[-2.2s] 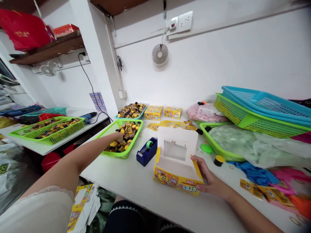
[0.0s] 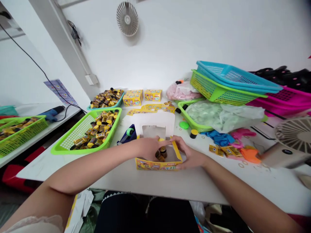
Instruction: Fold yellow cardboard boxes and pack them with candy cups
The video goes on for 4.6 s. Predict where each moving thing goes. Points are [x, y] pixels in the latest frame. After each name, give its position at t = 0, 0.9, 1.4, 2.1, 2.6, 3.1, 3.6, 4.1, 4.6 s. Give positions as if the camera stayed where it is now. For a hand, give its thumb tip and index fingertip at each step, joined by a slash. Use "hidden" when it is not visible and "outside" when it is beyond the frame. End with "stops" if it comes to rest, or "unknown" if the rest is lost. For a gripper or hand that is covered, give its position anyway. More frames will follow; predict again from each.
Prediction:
handful of yellow candy cups: [162, 151] [162, 158] [161, 159] [156, 153] [158, 154] [159, 155] [160, 151] [161, 151] [158, 151]
left hand: [160, 163]/[171, 144] [167, 155]/[171, 140] [169, 151]/[172, 144] [159, 150]/[162, 145] [159, 150]/[163, 144] [163, 149]/[160, 142] [153, 163]/[155, 152] [158, 163]/[154, 152] [148, 151]/[150, 149]
right hand: [177, 170]/[171, 141] [178, 174]/[172, 135] [176, 172]/[170, 138] [176, 173]/[169, 139] [176, 174]/[168, 141] stops

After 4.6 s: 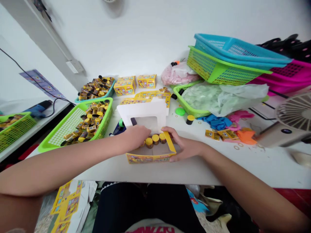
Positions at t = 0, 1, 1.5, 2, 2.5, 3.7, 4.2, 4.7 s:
yellow cardboard display box: [149, 141] [149, 141] [149, 141] [150, 140] [154, 140] [153, 140] [154, 139] [155, 139]
left hand: [142, 142]/[144, 139] [138, 140]/[141, 138] [152, 148]/[151, 154] [107, 103]/[106, 97] [98, 138]/[103, 125] [102, 127]/[98, 119] [103, 128]/[101, 121] [104, 126]/[102, 123]
right hand: [171, 162]/[161, 130] [170, 162]/[161, 130] [170, 162]/[161, 130] [171, 161]/[163, 128] [172, 159]/[163, 129] [171, 158]/[163, 128] [172, 157]/[163, 128] [170, 155]/[163, 128]

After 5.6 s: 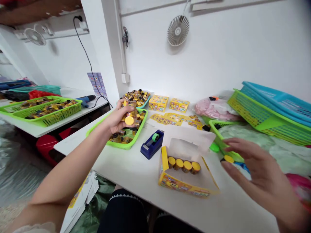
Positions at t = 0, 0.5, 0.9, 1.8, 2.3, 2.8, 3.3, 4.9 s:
handful of yellow candy cups: [130, 115] [171, 134] [163, 138] [160, 146] [162, 156] [159, 155] [162, 155] [161, 164]
yellow-lidded candy cup: hidden [183, 155] [177, 165] hidden hidden hidden hidden hidden
yellow-lidded candy cup: hidden hidden hidden [190, 158] [185, 161] [173, 168] stops
yellow-lidded candy cup: hidden hidden hidden hidden hidden [189, 168] [182, 170] [182, 170]
left hand: [137, 110]/[130, 103] [177, 132]/[166, 122] [165, 138]/[161, 125] [159, 139]/[157, 137] [165, 154]/[164, 148] [166, 158]/[163, 144] [170, 155]/[164, 142] [172, 166]/[169, 142]
right hand: [222, 158]/[224, 145] [180, 160]/[176, 149] [177, 173]/[172, 167] [186, 165]/[176, 149] [178, 154]/[173, 145] [192, 172]/[181, 164] [176, 170]/[175, 155] [204, 173]/[190, 159]

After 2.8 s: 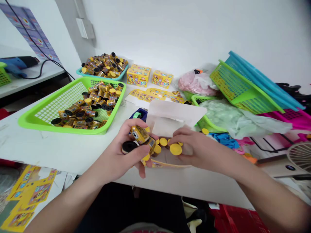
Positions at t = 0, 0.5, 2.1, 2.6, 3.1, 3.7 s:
handful of yellow candy cups: [141, 144] [146, 143] [144, 152] [164, 147] [182, 152] [166, 150]
yellow-lidded candy cup: [175, 150] [168, 151] stops
yellow-lidded candy cup: hidden hidden [185, 143] [176, 142] [179, 146] [182, 150]
left hand: [151, 147]/[146, 128] [156, 143]/[148, 125] [159, 155]/[155, 124] [173, 158]/[169, 146] [181, 162]/[187, 150] [168, 154]/[169, 153]
right hand: [178, 152]/[167, 146] [161, 155]/[161, 137] [192, 153]/[177, 140] [183, 154]/[177, 148] [205, 123]/[197, 122] [206, 124]/[202, 127]

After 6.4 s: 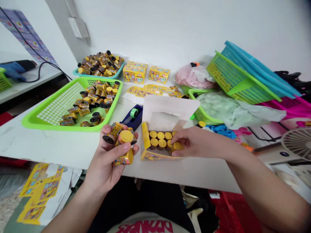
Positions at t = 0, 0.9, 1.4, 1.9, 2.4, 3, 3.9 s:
handful of yellow candy cups: [121, 142] [138, 148] [130, 148] [132, 152] [127, 149] [139, 158] [120, 152]
yellow-lidded candy cup: hidden hidden [135, 140] [155, 141] [161, 148] [154, 153] [154, 153]
left hand: [129, 145]/[111, 132] [140, 145]/[132, 131] [122, 138]/[120, 126] [127, 147]/[127, 124] [121, 139]/[124, 121] [136, 140]/[136, 123] [121, 147]/[106, 125]
right hand: [173, 153]/[172, 147] [148, 154]/[137, 143] [165, 153]/[162, 153] [159, 148]/[152, 135] [159, 153]/[156, 149] [152, 143]/[145, 138] [151, 151]/[147, 146]

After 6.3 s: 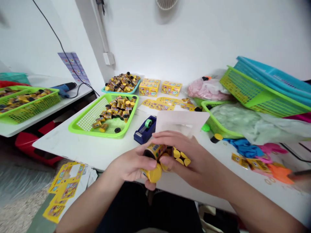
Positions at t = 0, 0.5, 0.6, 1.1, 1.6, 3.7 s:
handful of yellow candy cups: [155, 162] [146, 154] [149, 156] [155, 168] [157, 167] [182, 140]
yellow-lidded candy cup: [166, 162] [174, 144] [169, 142] stops
yellow-lidded candy cup: hidden [156, 143] [158, 144] [173, 149] [176, 143] [175, 141]
left hand: [155, 167]/[162, 158] [142, 149]/[147, 132] [144, 152]/[150, 134] [154, 163]/[159, 143] [156, 159]/[159, 144] unknown
right hand: [162, 161]/[151, 143] [172, 147]/[169, 139] [169, 147]/[166, 135] [177, 152]/[169, 138] [176, 145]/[174, 131] [199, 143]/[200, 141]

